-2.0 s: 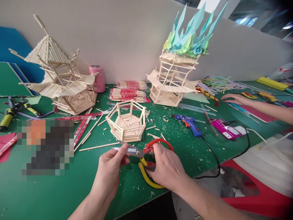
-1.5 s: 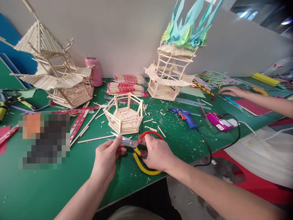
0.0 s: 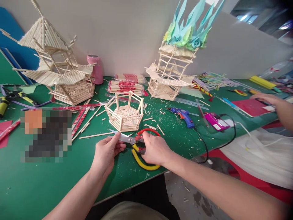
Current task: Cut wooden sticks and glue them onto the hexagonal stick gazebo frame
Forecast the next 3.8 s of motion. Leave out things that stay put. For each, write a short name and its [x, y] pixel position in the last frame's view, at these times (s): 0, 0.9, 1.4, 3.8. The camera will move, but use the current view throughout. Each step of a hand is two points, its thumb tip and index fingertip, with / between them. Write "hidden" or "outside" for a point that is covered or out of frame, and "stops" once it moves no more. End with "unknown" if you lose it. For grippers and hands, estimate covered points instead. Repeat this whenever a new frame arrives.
scissors with red and yellow handles: [134, 141] [138, 149] [133, 160] hidden
left hand: [123, 133]/[123, 139] [123, 134]/[126, 135] [118, 144]/[122, 148] [119, 134]/[125, 132]
right hand: [142, 150]/[143, 140] [139, 163]/[137, 150] [132, 186]/[135, 173] unknown

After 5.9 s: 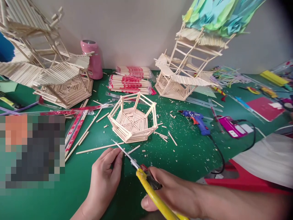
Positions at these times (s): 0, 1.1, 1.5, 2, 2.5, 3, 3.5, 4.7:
scissors with red and yellow handles: hidden [137, 165] [139, 160] [172, 161] [190, 144] [179, 132] stops
tiny wooden stick piece: hidden hidden [121, 152] [98, 155] [112, 156] [110, 155] hidden [144, 156]
left hand: [122, 153]/[125, 155] [120, 149]/[125, 154] [122, 151]/[125, 157] [100, 160]/[100, 159] [111, 160]/[111, 156] [108, 158]/[112, 157] [111, 158]/[113, 157] [106, 147]/[109, 148]

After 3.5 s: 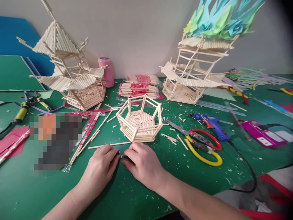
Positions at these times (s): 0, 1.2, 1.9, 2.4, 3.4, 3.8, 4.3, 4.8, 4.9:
long wooden stick: [95, 133] [95, 133] [95, 133] [96, 132] [93, 162] [114, 131] [127, 124] [124, 127] [124, 127]
medium wooden stick: [109, 145] [109, 145] [109, 145] [109, 145] [109, 145] [109, 145] [106, 138] [90, 149] [90, 149]
left hand: [117, 154]/[120, 155] [114, 144]/[116, 147] [102, 123]/[97, 128] [105, 124]/[103, 122] [85, 154]/[92, 160] [103, 156]/[108, 153] [102, 146]/[103, 149] [91, 149]/[93, 149] [93, 147]/[94, 150]
right hand: [125, 159]/[124, 159] [154, 158]/[149, 158] [155, 157]/[150, 158] [153, 157]/[150, 158] [121, 187]/[116, 185] [140, 152]/[135, 158] [148, 151]/[140, 150] [145, 152]/[137, 152] [144, 151]/[137, 151]

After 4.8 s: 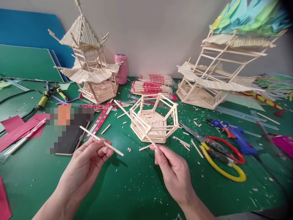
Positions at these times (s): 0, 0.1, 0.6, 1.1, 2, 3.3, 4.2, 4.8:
long wooden stick: [136, 123] [136, 123] [124, 134] [110, 129] [109, 121] stops
medium wooden stick: [102, 141] [102, 141] [98, 142] [87, 148] [119, 177] [104, 167] [109, 168] [110, 167]
left hand: [103, 141]/[104, 141] [104, 140]/[105, 142] [104, 141]/[103, 143] [93, 148]/[95, 148] unknown
right hand: [157, 152]/[149, 150] [156, 151]/[148, 150] [147, 152]/[140, 154] [120, 134]/[115, 131] [149, 185]/[143, 187] [138, 152]/[133, 150] [132, 148]/[130, 148] [134, 148]/[131, 149]

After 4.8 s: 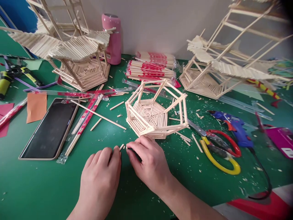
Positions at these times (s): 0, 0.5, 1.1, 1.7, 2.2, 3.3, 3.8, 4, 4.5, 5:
scissors with red and yellow handles: [204, 133] [204, 133] [204, 133] [204, 133] [204, 133] [204, 133] [203, 133] [201, 144] [195, 193] [177, 195]
medium wooden stick: [103, 171] [103, 170] [103, 171] [103, 170] [100, 171] [99, 178] stops
tiny wooden stick piece: [126, 147] [126, 147] [126, 147] [125, 147] [126, 147] hidden [168, 186] [160, 182] [161, 178] [143, 183]
left hand: [119, 156]/[118, 151] [121, 155]/[119, 150] [120, 154]/[118, 149] [120, 155]/[119, 150] [118, 154]/[117, 146] [178, 197]/[171, 202] [171, 186]/[167, 192] [164, 181]/[161, 186] [162, 178]/[159, 184] [154, 188]/[150, 184]
right hand: [130, 148]/[126, 148] [128, 149]/[126, 147] [129, 148]/[126, 148] [130, 149]/[126, 146] [129, 148]/[127, 149] [189, 189]/[185, 184] [221, 154]/[216, 136] unknown

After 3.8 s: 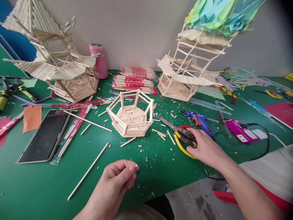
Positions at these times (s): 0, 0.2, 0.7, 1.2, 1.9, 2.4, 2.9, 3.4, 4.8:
scissors with red and yellow handles: [176, 130] [174, 138] [163, 173] [149, 175] [145, 176] [145, 179] [145, 180] stops
tiny wooden stick piece: [137, 166] [132, 163] [131, 160] [118, 164] [118, 162] [119, 164] [122, 165] stops
left hand: [137, 163]/[138, 171] [133, 161]/[134, 168] [131, 158]/[131, 165] [124, 164]/[124, 166] [120, 163]/[122, 166] [120, 165]/[122, 167] [120, 168]/[124, 173] [121, 169]/[126, 177] [118, 170]/[122, 176]

